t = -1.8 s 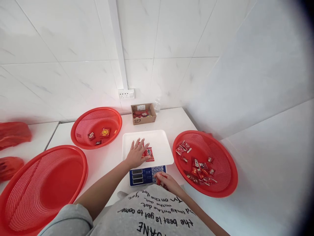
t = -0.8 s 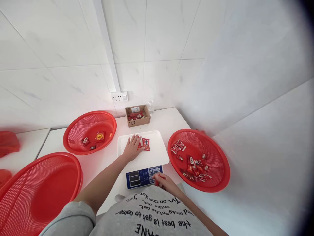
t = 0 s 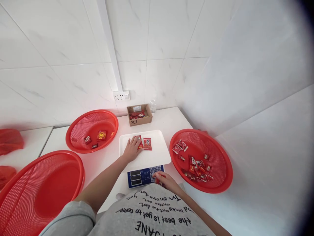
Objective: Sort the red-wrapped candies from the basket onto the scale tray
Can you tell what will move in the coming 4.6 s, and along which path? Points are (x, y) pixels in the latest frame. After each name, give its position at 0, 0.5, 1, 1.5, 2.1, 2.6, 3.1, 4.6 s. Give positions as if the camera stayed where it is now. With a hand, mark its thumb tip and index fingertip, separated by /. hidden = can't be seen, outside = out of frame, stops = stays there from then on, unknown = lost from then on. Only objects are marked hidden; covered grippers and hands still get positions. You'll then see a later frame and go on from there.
red candy with white label: (139, 138) (139, 138) (139, 138) (139, 138) (139, 138) (139, 138) (138, 138) (139, 152)
red candy with yellow lettering: (141, 146) (141, 146) (141, 146) (141, 146) (141, 146) (141, 152) (140, 159) (140, 159)
left hand: (143, 148)/(142, 139) (148, 151)/(148, 143) (142, 149)/(140, 139) (133, 150)/(132, 143) (133, 152)/(136, 147) (140, 156)/(141, 153) (140, 150)/(141, 143) (141, 155)/(142, 149)

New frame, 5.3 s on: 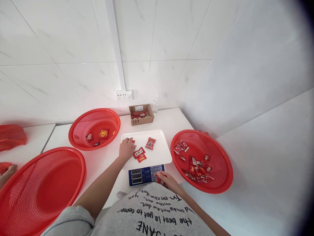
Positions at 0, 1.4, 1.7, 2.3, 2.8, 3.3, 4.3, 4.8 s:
red plastic basket: (95, 129) (95, 129) (88, 139) (36, 149) stops
red candy with yellow lettering: (142, 158) (142, 158) (142, 158) (142, 158) (142, 158) (142, 158) (143, 157) (112, 157)
red candy with round logo: (133, 142) (128, 151) (128, 151) (128, 151) (128, 151) (130, 153) (101, 160) (101, 160)
left hand: (135, 145)/(134, 139) (72, 156)/(83, 147) (67, 168)/(73, 160) (62, 158)/(50, 160) (54, 166)/(41, 161) (127, 156)/(134, 150) (143, 162)/(147, 158) (114, 156)/(115, 152)

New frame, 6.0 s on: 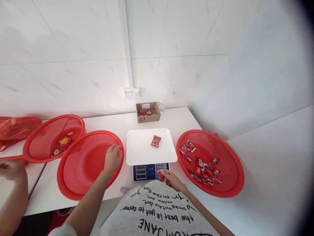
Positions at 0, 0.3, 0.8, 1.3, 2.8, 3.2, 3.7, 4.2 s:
large red candy packet: (156, 141) (156, 140) (132, 140) (93, 167) stops
red candy with white label: (120, 159) (109, 164) stops
left hand: (120, 151)/(121, 147) (157, 149)/(159, 141) (131, 147)/(136, 144) (146, 156)/(148, 156) (147, 151)/(145, 143) (154, 155)/(153, 144) (153, 161)/(149, 151) (159, 160)/(155, 151)
right hand: (160, 169)/(158, 174) (164, 170)/(161, 174) (163, 170)/(161, 175) (159, 146)/(156, 149) (161, 148)/(160, 143) (178, 163)/(175, 159) (194, 178)/(199, 163) (206, 157)/(204, 154)

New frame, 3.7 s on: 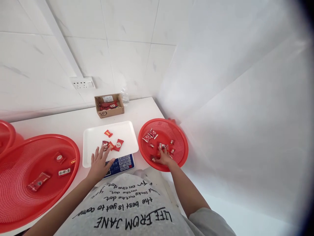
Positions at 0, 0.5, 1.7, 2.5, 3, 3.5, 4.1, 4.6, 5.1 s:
large red candy packet: hidden hidden (129, 151) (115, 139) stops
small orange-red candy: hidden hidden hidden hidden hidden hidden (154, 146) (130, 161) (110, 138)
left hand: (113, 158)/(110, 148) (118, 156)/(115, 148) (130, 153)/(126, 155) (115, 145)/(114, 137) (123, 151)/(121, 142) (123, 153)/(122, 144) (126, 162)/(128, 161) (133, 160)/(131, 162) (113, 139)/(114, 137)
right hand: (154, 162)/(159, 148) (163, 142)/(162, 140) (141, 146)/(141, 146) (158, 146)/(157, 148) (154, 152)/(153, 147) (157, 148)/(154, 145) (153, 147)/(152, 147) (130, 164)/(131, 165) (139, 157)/(140, 161)

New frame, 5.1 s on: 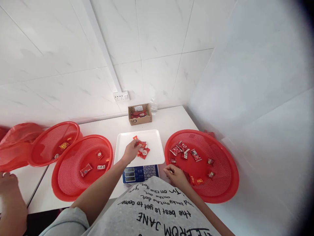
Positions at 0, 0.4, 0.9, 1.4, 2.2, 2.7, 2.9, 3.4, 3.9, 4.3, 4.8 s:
small orange-red candy: (138, 143) (146, 140) stops
left hand: (140, 144)/(141, 143) (144, 139)/(144, 136) (150, 149)/(150, 139) (160, 167)/(161, 157) (148, 164)/(150, 157) (151, 168)/(152, 162) (152, 169)/(153, 164) (151, 172)/(152, 166) (140, 171)/(142, 163) (136, 163)/(138, 154) (138, 160)/(140, 152)
right hand: (165, 169)/(165, 174) (163, 171)/(162, 173) (163, 171)/(162, 173) (171, 167)/(168, 161) (182, 161)/(180, 160) (180, 173)/(175, 158) (188, 176)/(178, 160) (182, 169)/(183, 158) (186, 167)/(184, 164) (183, 173)/(184, 167) (180, 174)/(179, 173)

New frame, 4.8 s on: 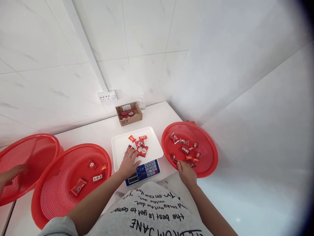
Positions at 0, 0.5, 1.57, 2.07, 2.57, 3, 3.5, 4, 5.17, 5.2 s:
red plastic basket: (26, 167) (26, 167) (26, 167) (47, 156) (64, 148) (72, 149) (79, 145) (81, 142) stops
left hand: (140, 160)/(140, 152) (143, 156)/(144, 146) (70, 162)/(54, 161) unknown

